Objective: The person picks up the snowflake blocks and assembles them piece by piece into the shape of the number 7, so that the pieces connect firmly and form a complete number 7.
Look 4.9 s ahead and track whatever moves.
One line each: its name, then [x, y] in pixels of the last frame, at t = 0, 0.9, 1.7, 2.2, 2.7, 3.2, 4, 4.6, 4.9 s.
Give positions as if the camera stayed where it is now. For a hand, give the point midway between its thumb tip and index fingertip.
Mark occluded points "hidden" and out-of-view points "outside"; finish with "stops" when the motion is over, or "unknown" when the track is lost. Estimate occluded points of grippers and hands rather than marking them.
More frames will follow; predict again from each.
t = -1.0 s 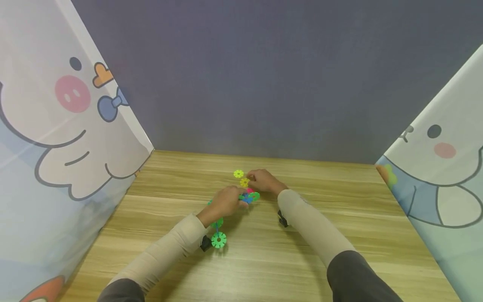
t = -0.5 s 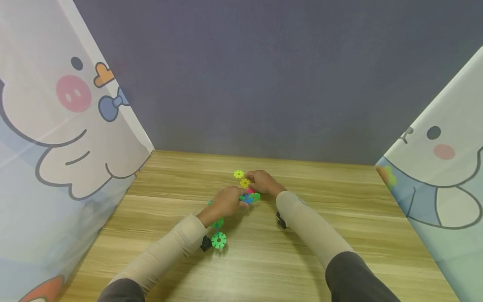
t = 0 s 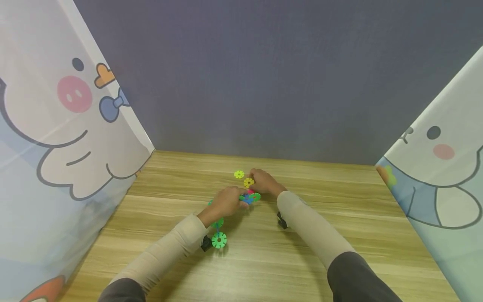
multicolored snowflake block chain: [219, 223] [219, 224] [220, 223] [219, 222] [213, 199] [215, 197] [213, 187] [212, 190] [211, 191]
yellow snowflake block: [248, 182] [255, 184] [266, 191] [264, 194] [263, 195] [263, 196] [259, 194] [256, 197] [255, 199]
right hand: [249, 185] [256, 183] [266, 190] [264, 193] [264, 195] [264, 196] [261, 195] [258, 199] [257, 201]

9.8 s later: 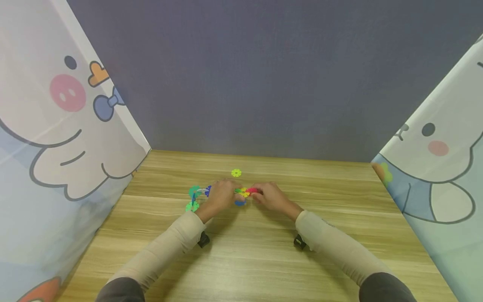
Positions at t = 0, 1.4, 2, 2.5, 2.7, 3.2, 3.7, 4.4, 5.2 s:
blue snowflake block: [240, 202] [240, 202] [240, 202] [245, 205] [248, 208] [252, 205] [257, 196] [258, 190] [258, 189]
right hand: [250, 197] [249, 207] [239, 206] [241, 209] [242, 207] [247, 203] [255, 195] [258, 191] [258, 190]

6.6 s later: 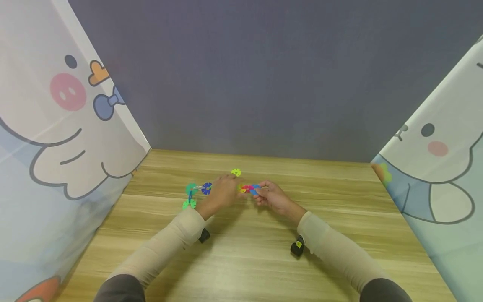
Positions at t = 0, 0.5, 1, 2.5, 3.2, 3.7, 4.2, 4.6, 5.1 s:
multicolored snowflake block chain: [197, 188] [195, 189] [193, 190] [185, 191] stops
pink snowflake block: [248, 189] [247, 190] [245, 191] [238, 190] stops
lime-yellow snowflake block: [236, 172] [236, 172] [236, 172] [236, 172] [236, 174] [237, 175] [240, 173] [248, 178] [254, 186]
right hand: [256, 191] [255, 193] [253, 194] [240, 174] [237, 174] [240, 178] [243, 180] [250, 183] [257, 191]

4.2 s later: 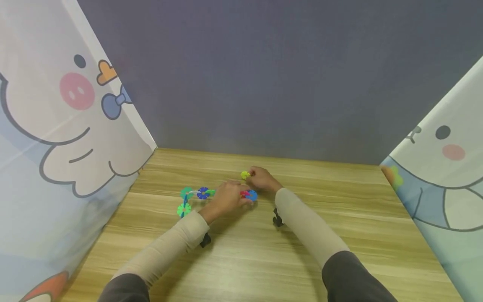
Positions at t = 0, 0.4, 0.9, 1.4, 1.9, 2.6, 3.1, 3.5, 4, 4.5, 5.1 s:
multicolored snowflake block chain: [192, 193] [191, 193] [192, 193] [191, 192] [193, 192] [194, 192] [196, 189] [195, 187] [203, 184] [233, 183] [230, 176]
yellow snowflake block: hidden hidden hidden hidden hidden hidden hidden hidden [245, 188] [251, 188] [259, 185]
pink snowflake block: [244, 194] [243, 194] [243, 193] [244, 192] [246, 191] [246, 192] [248, 192] [247, 191] [251, 190] [258, 188] [267, 186]
blue snowflake block: [252, 195] [252, 195] [251, 194] [251, 194] [253, 193] [254, 193] [256, 194] [255, 193] [259, 192] [266, 192] [275, 191]
lime-yellow snowflake block: [245, 174] [253, 180] [259, 189] [262, 192] [263, 192] [263, 192] [262, 193] [262, 193] [266, 192] [274, 192] [283, 192]
left hand: [251, 200] [250, 198] [250, 198] [249, 197] [252, 196] [252, 197] [254, 198] [253, 198] [252, 190] [228, 176] [209, 181]
right hand: [248, 181] [255, 185] [261, 193] [264, 196] [264, 198] [263, 199] [262, 200] [262, 200] [267, 201] [276, 201] [284, 200]

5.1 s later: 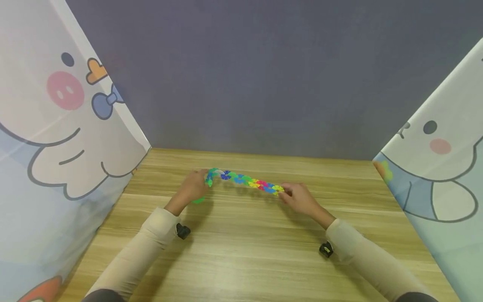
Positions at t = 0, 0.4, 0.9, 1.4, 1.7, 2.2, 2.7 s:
multicolored snowflake block chain: [226, 174] [229, 176] [237, 177] [247, 177] [256, 179] [267, 183] [270, 184]
yellow snowflake block: [254, 183] [258, 184] [263, 190] [269, 198] [271, 205] [273, 212] [272, 212]
pink snowflake block: [262, 184] [266, 185] [272, 193] [276, 203] [277, 212] [275, 221] [274, 222]
blue snowflake block: [270, 189] [274, 190] [279, 198] [282, 211] [280, 220] [275, 229] [272, 230]
lime-yellow snowflake block: [278, 189] [282, 191] [288, 200] [289, 216] [286, 228] [278, 238] [274, 238]
left hand: [204, 180] [207, 183] [212, 179] [225, 173] [235, 171] [249, 171] [254, 172]
right hand: [279, 197] [283, 198] [286, 203] [287, 222] [285, 235] [278, 248] [273, 247]

